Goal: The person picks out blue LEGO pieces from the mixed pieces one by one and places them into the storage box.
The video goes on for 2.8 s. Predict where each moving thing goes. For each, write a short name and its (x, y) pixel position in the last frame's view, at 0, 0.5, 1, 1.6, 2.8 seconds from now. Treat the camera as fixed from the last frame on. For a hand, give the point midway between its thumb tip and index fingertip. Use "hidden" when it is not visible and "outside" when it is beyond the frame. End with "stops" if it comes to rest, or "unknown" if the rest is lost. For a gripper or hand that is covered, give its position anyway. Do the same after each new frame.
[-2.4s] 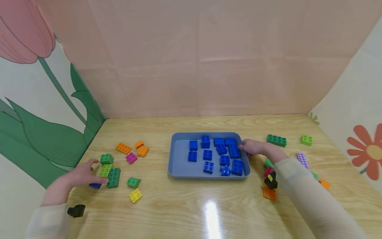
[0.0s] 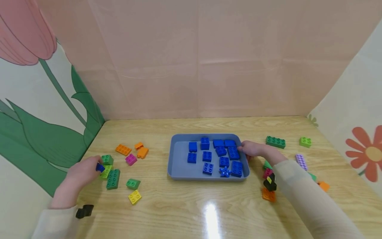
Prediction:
small blue LEGO brick: (100, 168) (135, 152) (164, 153) (182, 157) (191, 169)
left hand: (111, 168) (147, 154) (176, 155) (194, 159) (203, 171)

